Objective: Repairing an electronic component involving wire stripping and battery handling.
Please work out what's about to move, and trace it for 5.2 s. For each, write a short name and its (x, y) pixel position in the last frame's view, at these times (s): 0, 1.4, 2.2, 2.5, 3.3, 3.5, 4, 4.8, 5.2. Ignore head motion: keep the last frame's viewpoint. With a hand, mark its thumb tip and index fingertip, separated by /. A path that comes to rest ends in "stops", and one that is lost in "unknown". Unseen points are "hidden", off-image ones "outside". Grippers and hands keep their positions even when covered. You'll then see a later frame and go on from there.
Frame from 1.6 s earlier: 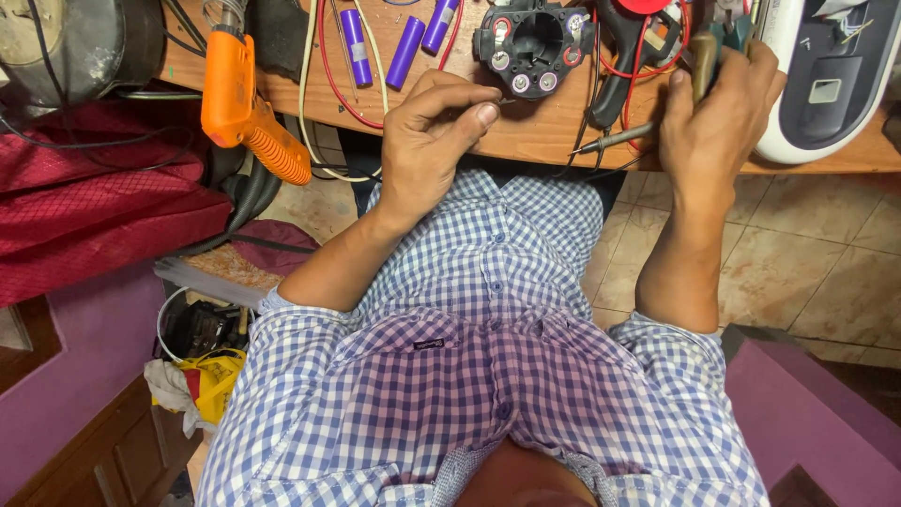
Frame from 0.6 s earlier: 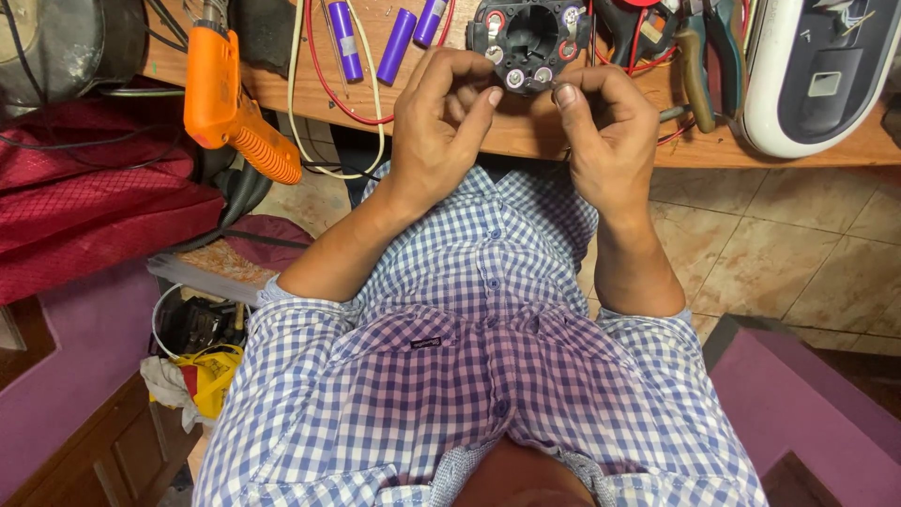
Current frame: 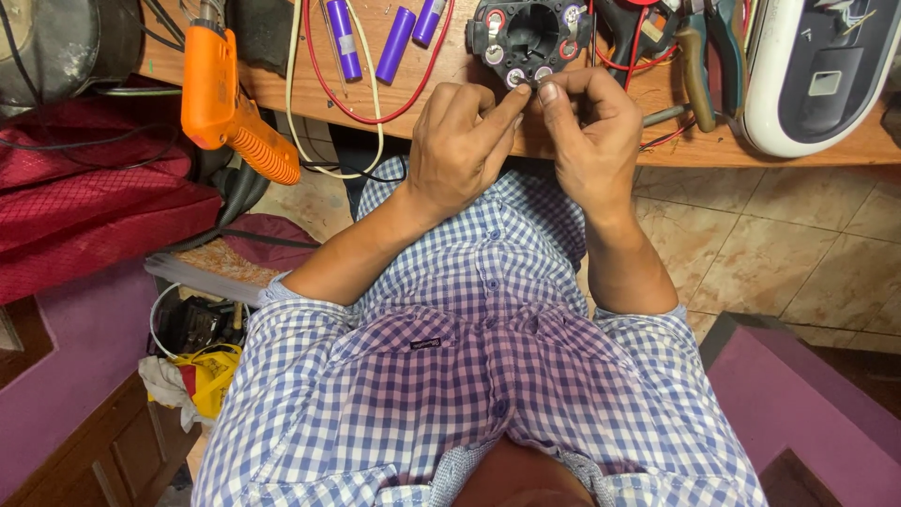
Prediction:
small metal strip: (534, 85) (531, 114) (525, 111) (528, 107) (537, 93) (533, 90) (533, 88) (536, 102) (534, 126)
left hand: (513, 110)/(523, 86) (518, 110)/(514, 122) (517, 121)/(516, 104) (510, 111)/(513, 105) (508, 131)/(514, 107) (514, 129)/(521, 92) (516, 125)/(524, 87) (516, 127)/(509, 83) (522, 132)/(518, 128)
right hand: (550, 86)/(548, 89) (540, 123)/(547, 109) (532, 122)/(539, 114) (539, 113)/(550, 104) (544, 104)/(550, 115) (543, 101)/(547, 114) (544, 100)/(548, 111) (546, 112)/(554, 114) (541, 127)/(551, 126)

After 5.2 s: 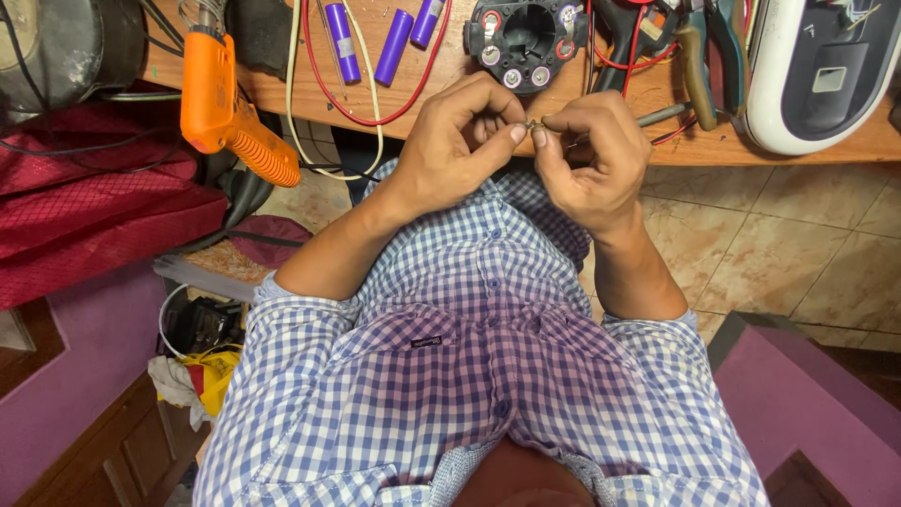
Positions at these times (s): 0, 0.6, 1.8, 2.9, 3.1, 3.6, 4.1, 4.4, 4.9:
small metal strip: (534, 124) (538, 128) (539, 121) (534, 141) (534, 153) (536, 141) (538, 141) (537, 144) (544, 137)
left hand: (522, 130)/(518, 126) (530, 141)/(532, 131) (524, 132)/(530, 126) (527, 144)/(538, 140) (529, 157)/(533, 154) (532, 146)/(532, 139) (524, 145)/(529, 139) (526, 146)/(522, 138) (535, 139)/(539, 136)
right hand: (541, 125)/(551, 124) (547, 124)/(558, 135) (544, 129)/(548, 122) (539, 148)/(537, 130) (537, 159)/(539, 140) (542, 140)/(550, 137) (546, 149)/(542, 135) (542, 150)/(541, 131) (540, 142)/(550, 132)

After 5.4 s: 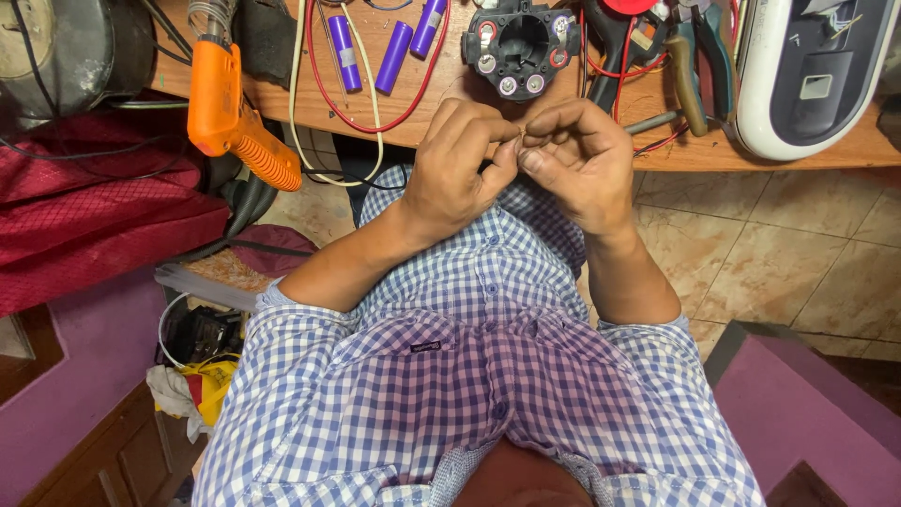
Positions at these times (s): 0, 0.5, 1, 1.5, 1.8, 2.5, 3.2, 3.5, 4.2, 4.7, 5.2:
left hand: (515, 137)/(520, 132) (517, 145)/(525, 138) (524, 146)/(523, 150) (521, 128)/(519, 128) (518, 135)/(517, 134) (523, 151)/(520, 149) (533, 143)/(527, 132) (523, 138)/(518, 136) (529, 142)/(528, 135) (520, 136)/(516, 127) (522, 135)/(520, 140)
right hand: (526, 148)/(540, 125) (532, 141)/(538, 131) (542, 141)/(541, 137) (545, 130)/(553, 124) (539, 134)/(542, 127) (538, 151)/(534, 127) (545, 131)/(559, 136) (545, 138)/(539, 127) (545, 128)/(549, 129) (535, 132)/(535, 124) (538, 133)/(541, 123)

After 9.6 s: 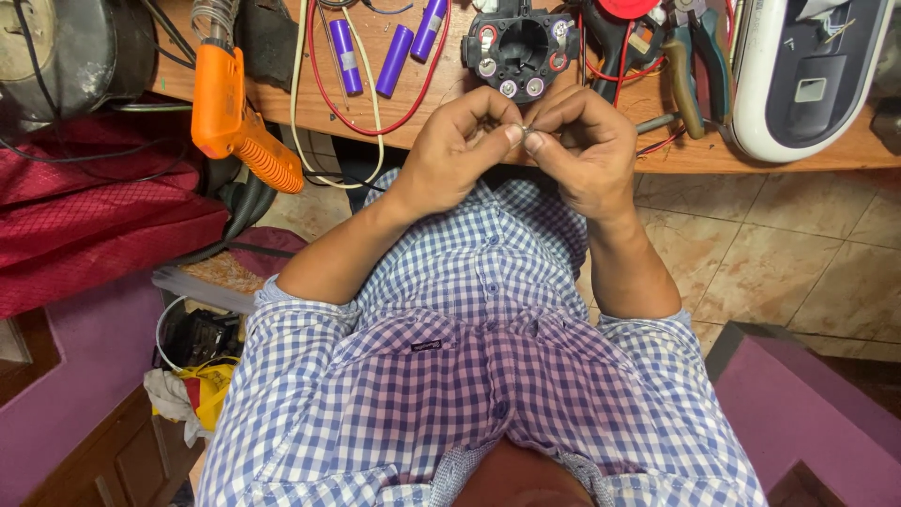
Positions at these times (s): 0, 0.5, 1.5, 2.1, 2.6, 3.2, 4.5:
right hand: (527, 135)/(543, 132) (542, 134)/(537, 115) (537, 127)/(525, 129) (534, 130)/(536, 121) (537, 119)/(541, 109) (528, 139)/(528, 107) (526, 130)/(530, 114)

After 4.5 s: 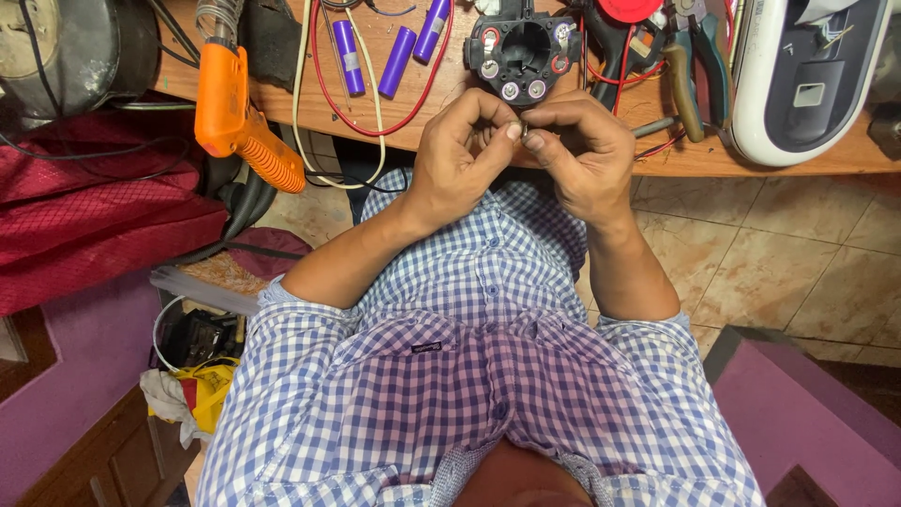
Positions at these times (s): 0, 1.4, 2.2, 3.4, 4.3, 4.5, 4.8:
right hand: (530, 133)/(533, 117) (540, 138)/(547, 120) (535, 134)/(538, 127) (529, 138)/(539, 129) (531, 133)/(538, 134) (534, 136)/(539, 138) (533, 127)/(537, 128)

